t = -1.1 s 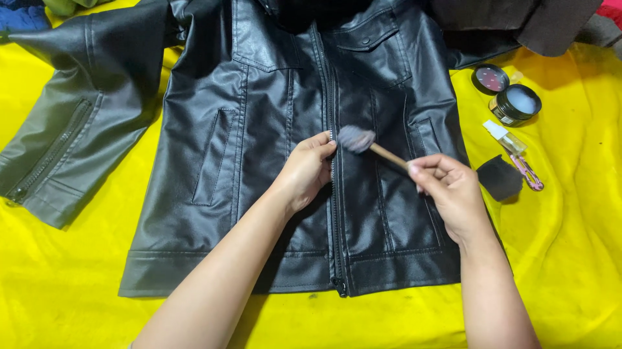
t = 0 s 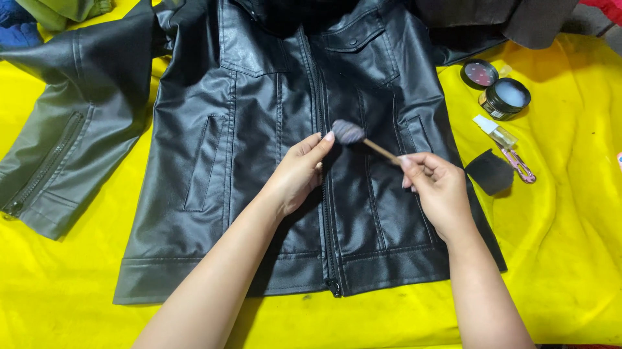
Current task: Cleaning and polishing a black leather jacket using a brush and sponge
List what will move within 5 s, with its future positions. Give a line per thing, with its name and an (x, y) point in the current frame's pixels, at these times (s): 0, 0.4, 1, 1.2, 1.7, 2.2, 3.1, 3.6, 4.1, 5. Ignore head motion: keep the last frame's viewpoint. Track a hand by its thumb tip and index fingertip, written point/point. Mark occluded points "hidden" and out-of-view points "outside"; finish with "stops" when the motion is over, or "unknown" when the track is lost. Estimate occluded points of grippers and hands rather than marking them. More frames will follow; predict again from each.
wooden brush with grey padded tip: (376, 147) (379, 142) (370, 161) (386, 142) (369, 163) (368, 167) (372, 164) (395, 145) (370, 178) (386, 151)
left hand: (331, 139)/(337, 141) (338, 147)/(335, 129) (345, 177)/(345, 154) (346, 178)/(345, 159) (349, 173)/(345, 154) (342, 155)/(338, 151) (339, 168)/(343, 147) (334, 159)/(339, 145) (317, 136)/(333, 143) (330, 145)/(336, 150)
right hand: (404, 162)/(397, 160) (403, 163)/(401, 156) (394, 180)/(394, 171) (402, 168)/(403, 160) (389, 182)/(392, 167) (386, 183)/(387, 170) (386, 177)/(389, 168) (416, 158)/(421, 157) (384, 183)/(388, 173) (403, 163)/(408, 158)

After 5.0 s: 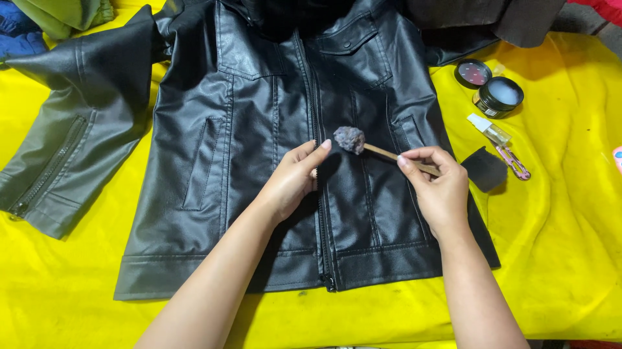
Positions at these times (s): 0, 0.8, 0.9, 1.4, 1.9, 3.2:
wooden brush with grey padded tip: (382, 152) (373, 172) (371, 171) (369, 163) (395, 155) (397, 164)
left hand: (327, 147)/(334, 152) (315, 142)/(331, 143) (316, 139)/(332, 142) (316, 140)/(331, 147) (325, 150)/(334, 144) (326, 149)/(340, 152)
right hand: (400, 164)/(404, 158) (385, 180)/(393, 172) (383, 180)/(389, 171) (384, 171)/(387, 165) (414, 166)/(418, 163) (429, 170)/(430, 175)

